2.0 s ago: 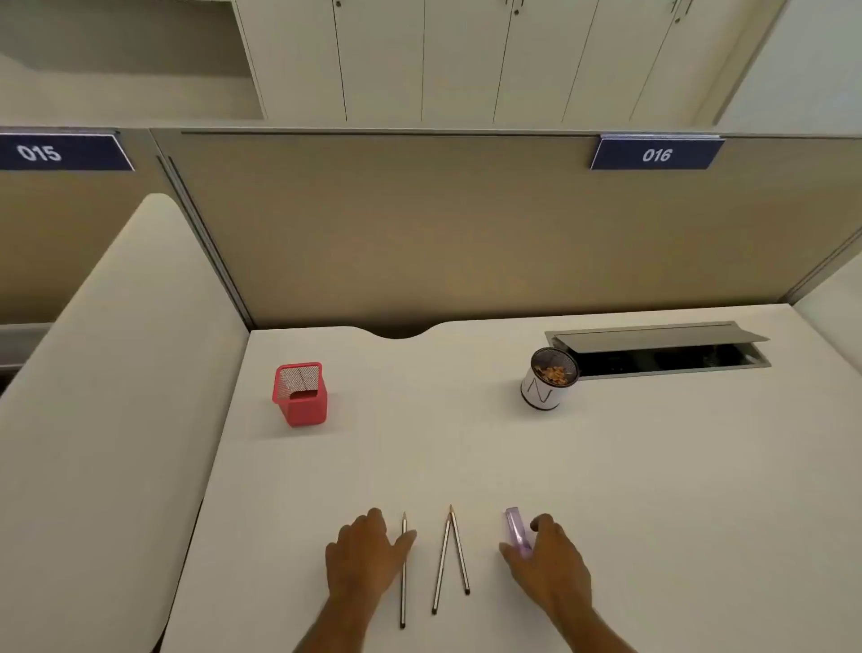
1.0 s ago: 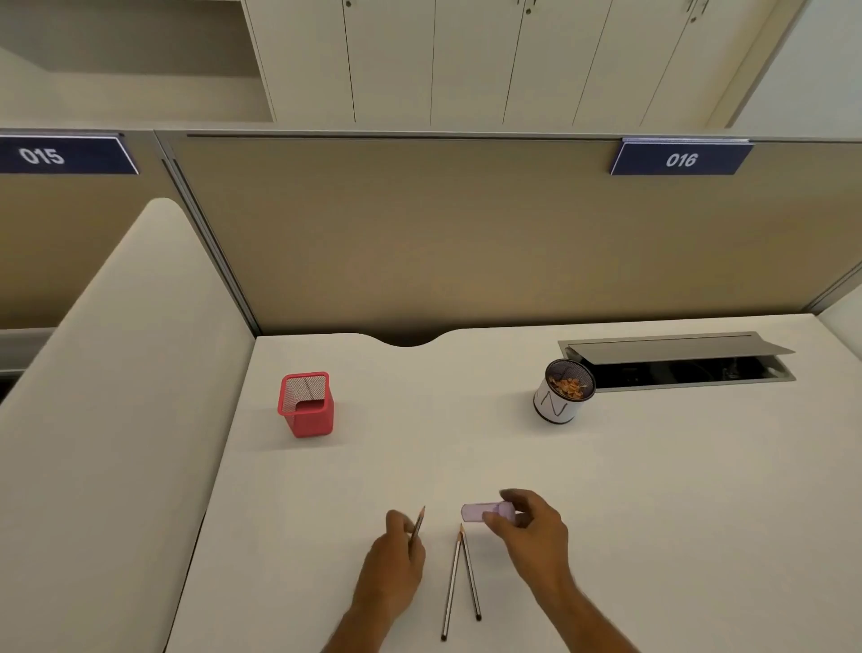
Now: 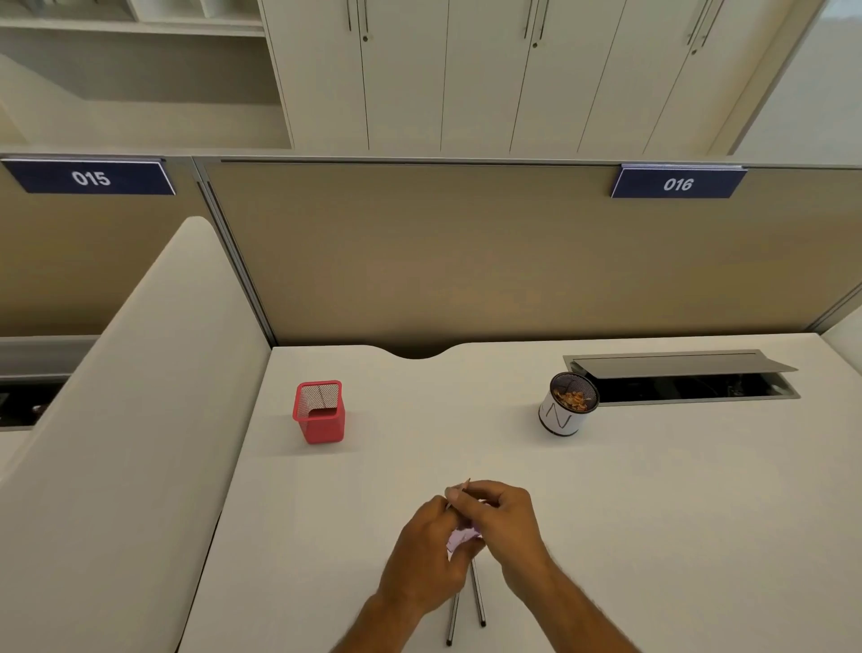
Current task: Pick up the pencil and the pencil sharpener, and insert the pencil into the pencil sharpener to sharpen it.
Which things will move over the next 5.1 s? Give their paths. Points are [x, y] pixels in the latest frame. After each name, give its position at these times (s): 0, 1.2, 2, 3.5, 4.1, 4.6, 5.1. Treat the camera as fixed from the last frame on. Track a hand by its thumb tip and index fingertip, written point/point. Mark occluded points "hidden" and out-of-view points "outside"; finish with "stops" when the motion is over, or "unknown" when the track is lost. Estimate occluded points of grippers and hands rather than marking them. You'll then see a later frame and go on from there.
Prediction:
purple pencil sharpener: [463, 537] [447, 506] [424, 474] [433, 444] [433, 441] [432, 436] [427, 433]
striped pencil: [455, 497] [496, 502] [501, 471] [500, 440] [500, 437] [496, 443] [495, 435]
left hand: [483, 532]/[483, 497] [459, 517]/[448, 494] [422, 490]/[419, 463] [439, 444]/[441, 441] [448, 443]/[449, 425] [450, 452]/[454, 425] [444, 446]/[448, 423]
right hand: [450, 493]/[449, 492] [467, 491]/[458, 488] [493, 468]/[480, 459] [506, 443]/[509, 437] [507, 440]/[506, 426] [496, 427]/[504, 457] [494, 437]/[508, 439]

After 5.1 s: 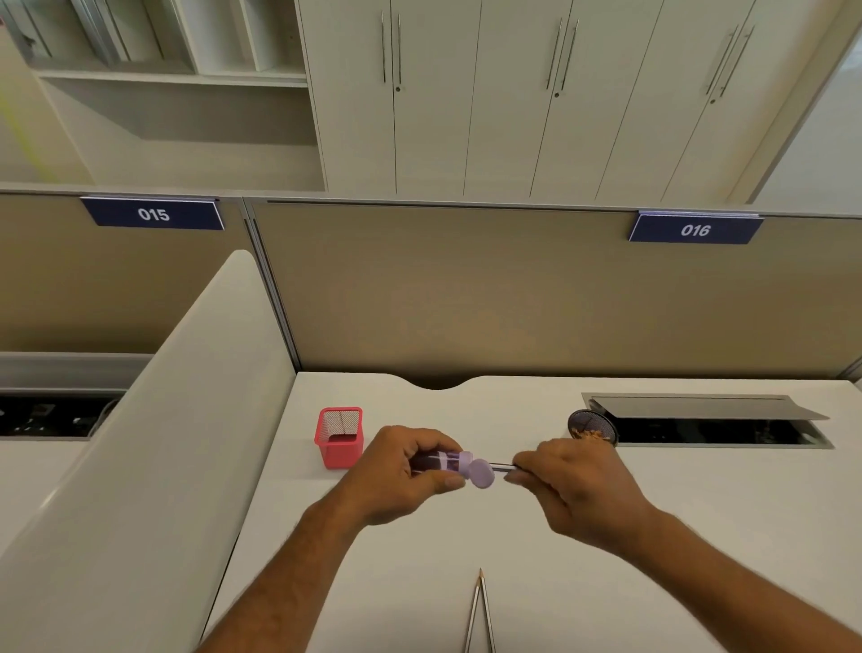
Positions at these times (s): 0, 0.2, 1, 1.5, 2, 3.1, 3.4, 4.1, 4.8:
purple pencil sharpener: [446, 463] [450, 463] [456, 465] [452, 460] [454, 455] [455, 456] [456, 459] [467, 451] [457, 442]
striped pencil: [512, 469] [509, 473] [514, 471] [513, 461] [515, 454] [513, 456] [514, 458] [521, 463] [546, 471]
left hand: [461, 476]/[466, 454] [467, 476]/[473, 449] [474, 478]/[478, 452] [467, 471]/[471, 449] [469, 463]/[471, 450] [474, 468]/[478, 443] [475, 466]/[478, 454] [476, 454]/[485, 429] [473, 452]/[472, 420]
right hand: [511, 470]/[524, 473] [505, 464]/[519, 496] [516, 466]/[525, 487] [519, 463]/[534, 468] [518, 461]/[528, 452] [518, 457]/[521, 459] [520, 459]/[533, 456] [519, 453]/[523, 493] [524, 472]/[533, 473]

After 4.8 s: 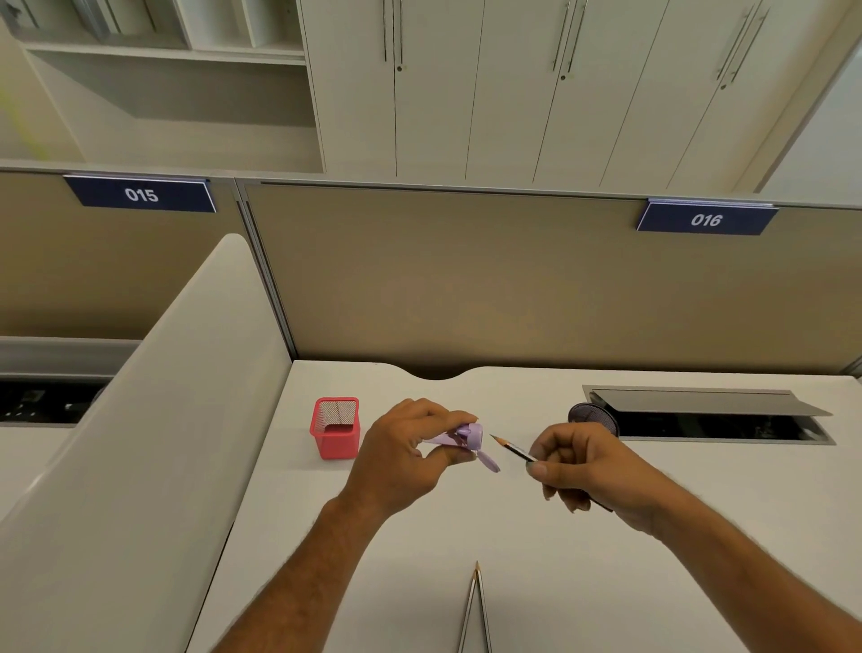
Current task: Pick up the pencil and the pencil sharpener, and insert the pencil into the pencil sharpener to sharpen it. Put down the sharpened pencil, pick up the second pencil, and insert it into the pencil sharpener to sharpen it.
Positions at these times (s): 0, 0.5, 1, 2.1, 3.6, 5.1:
purple pencil sharpener: [457, 438] [455, 439] [433, 449] [429, 496] [447, 468] [459, 476]
striped pencil: [550, 471] [546, 469] [511, 468] [524, 597] [520, 589] [520, 589]
striped pencil: [483, 611] [483, 611] [483, 611] [483, 611] [530, 466] [510, 482]
left hand: [472, 449]/[473, 415] [471, 450]/[471, 419] [452, 458]/[445, 439] [442, 506]/[444, 488] [461, 476]/[460, 455] [474, 487]/[480, 467]
right hand: [525, 470]/[535, 471] [520, 479]/[535, 469] [510, 467]/[509, 464] [504, 577]/[528, 585] [549, 474]/[535, 463] [503, 466]/[516, 507]

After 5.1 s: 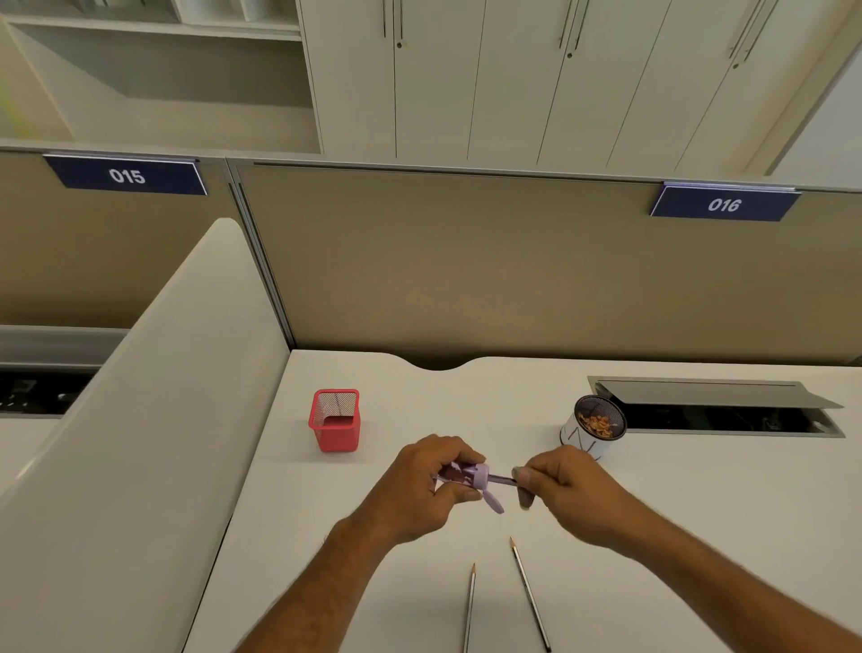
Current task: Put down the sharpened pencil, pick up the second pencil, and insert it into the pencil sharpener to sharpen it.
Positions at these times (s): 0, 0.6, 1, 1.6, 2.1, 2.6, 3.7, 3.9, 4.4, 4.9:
purple pencil sharpener: [465, 475] [462, 475] [472, 481] [478, 480] [480, 481] [483, 484] [483, 473] [475, 464] [468, 457] [455, 462]
striped pencil: [520, 483] [513, 482] [523, 485] [532, 491] [521, 487] [525, 484] [535, 490] [545, 489] [548, 488] [522, 554]
left hand: [481, 487]/[486, 466] [482, 488]/[484, 467] [489, 489]/[491, 471] [495, 494]/[497, 468] [499, 497]/[499, 474] [502, 491]/[499, 481] [498, 473]/[499, 464] [496, 471]/[493, 458] [491, 468]/[482, 446] [469, 473]/[468, 448]
right hand: [511, 465]/[525, 508] [508, 477]/[519, 494] [515, 497]/[514, 491] [511, 487]/[522, 500] [527, 489]/[531, 498] [527, 493]/[530, 484] [517, 468]/[514, 509] [531, 467]/[523, 505] [531, 494]/[536, 486] [501, 549]/[515, 549]

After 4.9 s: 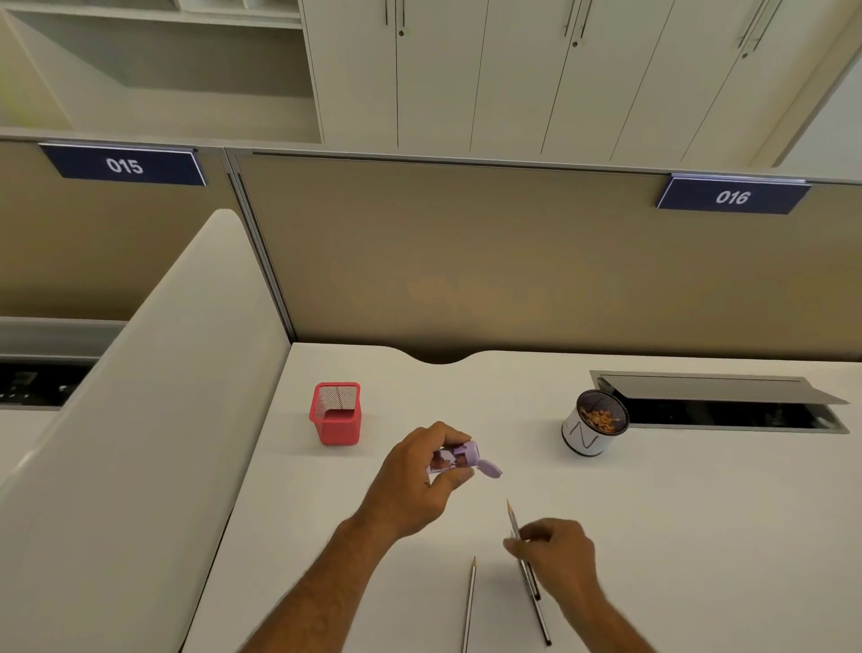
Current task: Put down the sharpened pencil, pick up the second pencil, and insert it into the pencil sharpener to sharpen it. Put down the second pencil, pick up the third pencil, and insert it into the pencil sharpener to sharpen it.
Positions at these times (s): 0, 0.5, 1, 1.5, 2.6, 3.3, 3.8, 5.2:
purple pencil sharpener: [457, 456] [455, 457] [456, 458] [454, 459] [467, 444] [470, 449] [476, 445] [477, 451]
striped pencil: [524, 551] [513, 585] [516, 593] stops
striped pencil: [469, 609] [469, 609] [468, 609] [482, 566] [542, 446] [532, 461] [534, 453] [546, 453]
left hand: [471, 468]/[469, 443] [469, 465]/[469, 443] [470, 467]/[470, 443] [470, 469]/[470, 443] [478, 454]/[483, 430] [484, 460]/[494, 441] [492, 452]/[492, 436] [493, 461]/[493, 442]
right hand: [502, 544]/[516, 544] [497, 578]/[516, 587] [445, 603]/[477, 606] [476, 570]/[486, 579] [538, 454]/[535, 433] [531, 453]/[535, 469] [529, 460]/[533, 450] [526, 465]/[526, 454]

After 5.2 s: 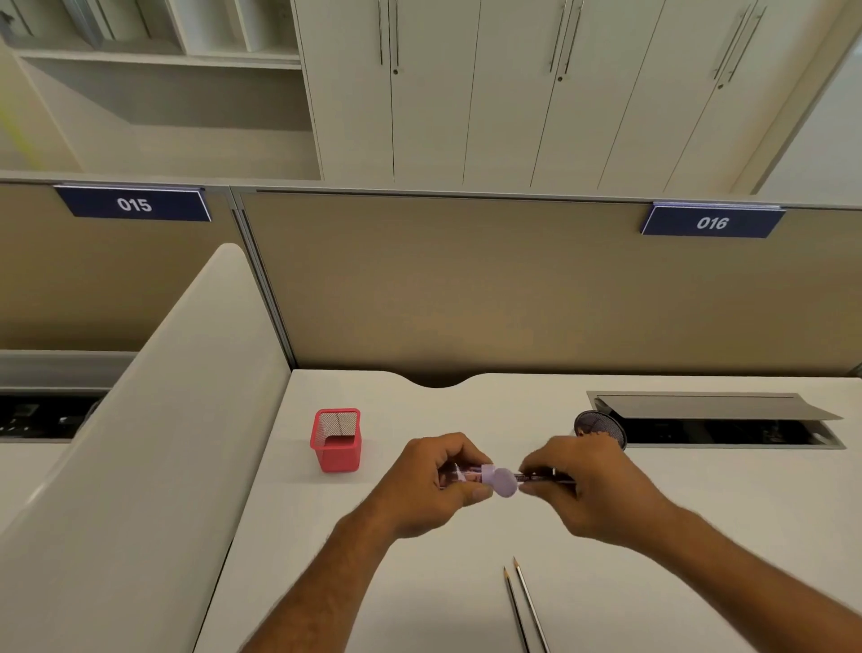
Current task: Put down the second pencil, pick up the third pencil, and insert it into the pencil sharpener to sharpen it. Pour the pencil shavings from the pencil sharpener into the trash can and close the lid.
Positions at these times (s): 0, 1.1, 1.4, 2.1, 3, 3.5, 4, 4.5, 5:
purple pencil sharpener: [475, 475] [477, 476] [476, 469] [470, 458] [454, 451] [449, 461] [449, 464] [471, 465] [481, 434]
striped pencil: [536, 477] [527, 478] [528, 474] [545, 485] [530, 512] [495, 605] [490, 612] [489, 591] [489, 591]
left hand: [492, 485]/[492, 466] [494, 491]/[493, 465] [495, 480]/[497, 465] [489, 464]/[490, 454] [475, 453]/[467, 435] [464, 461]/[458, 447] [466, 468]/[457, 447] [493, 473]/[481, 448] [500, 442]/[494, 417]
right hand: [524, 489]/[523, 477] [519, 486]/[529, 490] [520, 468]/[525, 483] [534, 460]/[535, 505] [508, 509]/[521, 498] [492, 596]/[491, 591] [477, 607]/[490, 601] [508, 498]/[514, 478] [526, 449]/[529, 427]

